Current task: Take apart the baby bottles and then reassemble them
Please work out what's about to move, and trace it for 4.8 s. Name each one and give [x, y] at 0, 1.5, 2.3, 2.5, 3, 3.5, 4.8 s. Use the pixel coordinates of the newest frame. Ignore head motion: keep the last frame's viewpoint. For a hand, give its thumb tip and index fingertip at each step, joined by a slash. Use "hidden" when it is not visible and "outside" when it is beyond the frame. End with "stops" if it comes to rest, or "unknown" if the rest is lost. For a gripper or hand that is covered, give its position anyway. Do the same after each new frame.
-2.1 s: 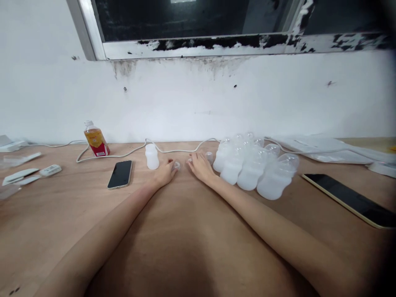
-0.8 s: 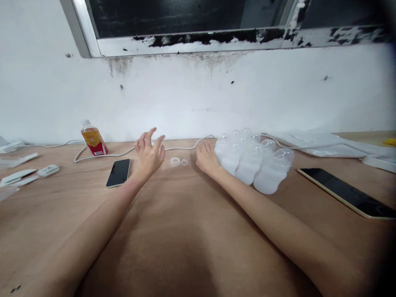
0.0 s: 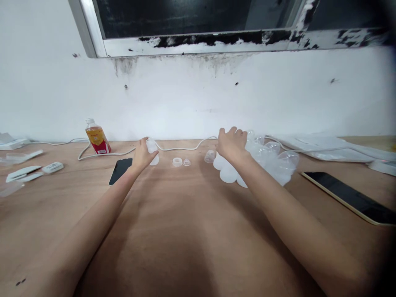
frosted baby bottle body: [220, 160] [167, 164] [176, 174] [168, 178] [172, 175] [167, 170] [158, 152]
white screw ring: hidden [170, 153] [180, 159] [177, 164] [187, 160] [186, 159] [185, 175]
clear silicone nipple: hidden [171, 149] hidden hidden hidden [189, 156] [186, 169]
left hand: [156, 152]/[149, 139] [179, 155]/[175, 151] [189, 176]/[188, 165] [177, 182]/[181, 173] [189, 176]/[192, 162] [179, 168]/[184, 156] [177, 168]/[181, 155]
right hand: [220, 144]/[222, 135] [201, 157]/[202, 152] [174, 160]/[177, 161] [178, 170]/[168, 163] [184, 152]/[193, 162] [191, 160]/[184, 156] [187, 173]/[184, 173]

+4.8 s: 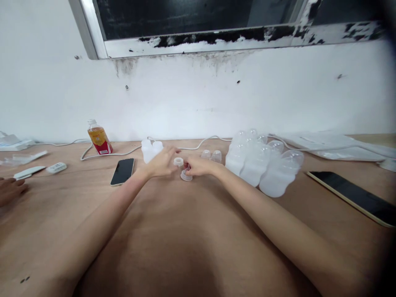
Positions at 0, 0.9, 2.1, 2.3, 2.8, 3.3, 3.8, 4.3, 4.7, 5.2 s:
white screw ring: [186, 175] [171, 162] hidden hidden hidden hidden hidden hidden hidden [172, 161]
clear silicone nipple: [187, 168] [194, 158] [194, 159] [195, 159] [196, 160] [197, 160] stops
clear dome cap: [241, 148] [241, 148] [241, 148] [241, 148] [241, 148] [241, 148] [241, 148] [241, 148] [241, 148] [227, 159]
left hand: [178, 168]/[182, 154] [172, 167]/[174, 167] [177, 167]/[182, 162] [177, 167]/[182, 162] [177, 167]/[184, 161] [177, 167]/[180, 160] [179, 156]/[183, 147] [149, 155]/[151, 145] [150, 156]/[152, 144] [172, 138]/[166, 118]
right hand: [188, 173]/[186, 173] [197, 161]/[193, 159] [198, 158]/[193, 153] [190, 160]/[189, 158] [191, 161]/[191, 154] [201, 156]/[197, 155] [201, 157]/[197, 154] [157, 158]/[164, 140] [160, 158]/[164, 140] [227, 154]/[230, 146]

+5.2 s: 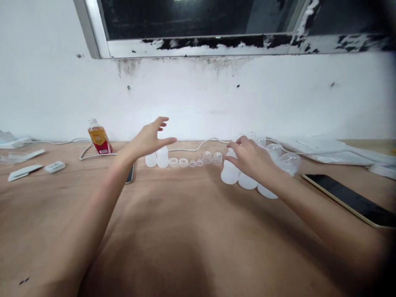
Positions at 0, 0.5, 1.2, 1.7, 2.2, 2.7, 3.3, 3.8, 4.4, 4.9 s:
frosted baby bottle body: [231, 169] [204, 180] [153, 181] [161, 181] [193, 181] [182, 183] [185, 181] [181, 182] [144, 167] [146, 164]
white screw ring: hidden hidden [157, 169] [159, 171] [198, 176] [189, 179] [195, 175] [202, 173] [193, 185] [194, 185]
clear silicone nipple: hidden hidden [159, 163] [158, 165] hidden hidden [199, 172] [206, 172] [193, 182] [193, 182]
clear dome cap: [227, 161] [213, 174] [220, 176] [220, 166] stops
left hand: [175, 139]/[169, 119] [213, 185]/[208, 171] [168, 170]/[165, 168] [173, 178]/[164, 170] [192, 189]/[190, 174] [189, 194]/[193, 174] [190, 191]/[189, 176] [192, 193]/[188, 175] [148, 170]/[147, 157] [147, 169]/[143, 152]
right hand: [228, 155]/[231, 148] [205, 173]/[207, 171] [220, 175]/[220, 171] [219, 167]/[219, 160] [193, 175]/[194, 175] [197, 189]/[184, 181] [201, 170]/[200, 173] [205, 179]/[197, 169] [193, 188]/[189, 182] [194, 187]/[190, 183]

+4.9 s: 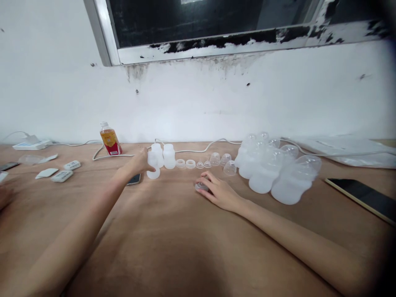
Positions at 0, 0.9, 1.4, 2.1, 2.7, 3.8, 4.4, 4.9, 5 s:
frosted baby bottle body: [264, 177] [264, 177] [264, 177] [264, 177] [264, 177] [203, 184] [181, 182] [182, 181] [185, 181]
white screw ring: [201, 187] [201, 188] [191, 173] stops
clear silicone nipple: [200, 184] [203, 184] [204, 171] [204, 171] [204, 171] hidden [203, 172] stops
clear dome cap: [275, 158] [275, 158] [275, 158] [275, 158] [275, 158] [218, 174] [219, 162] [219, 168] [219, 169]
left hand: [154, 170]/[150, 154] [202, 197]/[203, 174] [191, 177]/[193, 171] [190, 178]/[196, 172] [190, 178]/[195, 172] [214, 190]/[210, 177] [197, 175]/[192, 170] [201, 181]/[192, 166] [204, 189]/[193, 169]
right hand: [201, 189]/[197, 185] [201, 185]/[202, 187] [205, 170]/[205, 169] [203, 172]/[202, 167] [203, 172]/[202, 165] [207, 180]/[211, 174] [218, 165]/[217, 156] [212, 165]/[211, 157] [207, 162]/[203, 157]

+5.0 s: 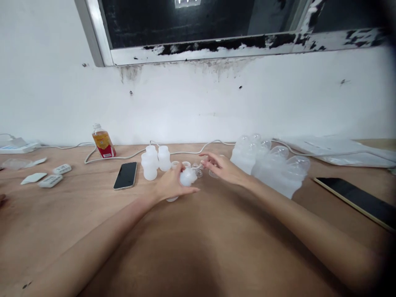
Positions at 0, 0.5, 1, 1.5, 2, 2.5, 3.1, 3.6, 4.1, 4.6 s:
frosted baby bottle body: [181, 183] [189, 187] [180, 198] [186, 186] [170, 189] [173, 188] [165, 169] [165, 170] [163, 170] [162, 165]
white screw ring: [188, 177] [193, 185] [195, 191] [191, 184] [185, 181] [190, 175] [192, 198] stops
clear silicone nipple: [196, 172] hidden hidden hidden [191, 180] [196, 172] [193, 192] stops
left hand: [199, 191]/[188, 171] [199, 198]/[192, 179] [199, 207]/[201, 194] [191, 191]/[187, 175] [188, 199]/[189, 177] [195, 192]/[189, 179] [167, 169]/[166, 156] [166, 167]/[164, 155] [164, 165]/[161, 156] [193, 188]/[190, 172]
right hand: [202, 164]/[198, 159] [192, 176]/[192, 184] [197, 181]/[186, 178] [186, 182]/[187, 186] [196, 176]/[189, 170] [199, 174]/[193, 170] [184, 195]/[192, 193] [186, 193]/[195, 197] [188, 191]/[195, 197] [189, 187]/[193, 193]

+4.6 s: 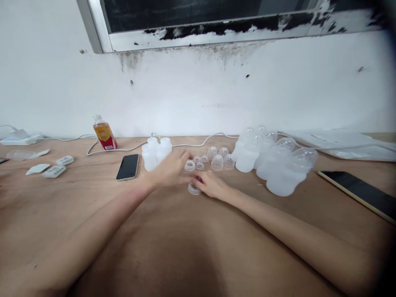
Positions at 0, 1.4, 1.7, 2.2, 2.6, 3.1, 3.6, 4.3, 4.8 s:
frosted baby bottle with clear cap: [247, 154] [247, 154] [247, 154] [247, 154] [247, 154] [247, 154] [247, 157] [204, 175] [198, 177]
white screw ring: [194, 188] [179, 165] [179, 165] hidden hidden hidden hidden [179, 166] [179, 166]
clear silicone nipple: [196, 181] [208, 164] [207, 164] [208, 164] [207, 163] [208, 165] [209, 165] hidden hidden
left hand: [195, 180]/[192, 163] [183, 172]/[191, 165] [183, 171]/[191, 165] [183, 171]/[189, 165] [183, 171]/[190, 165] [183, 171]/[190, 165] [182, 172]/[189, 165] [214, 181]/[208, 164] [211, 182]/[204, 169]
right hand: [191, 179]/[195, 185] [209, 165]/[210, 162] [207, 163]/[208, 164] [208, 161]/[208, 164] [208, 160]/[206, 162] [210, 162]/[210, 164] [234, 138]/[244, 127] [203, 158]/[208, 164] [201, 161]/[205, 173]

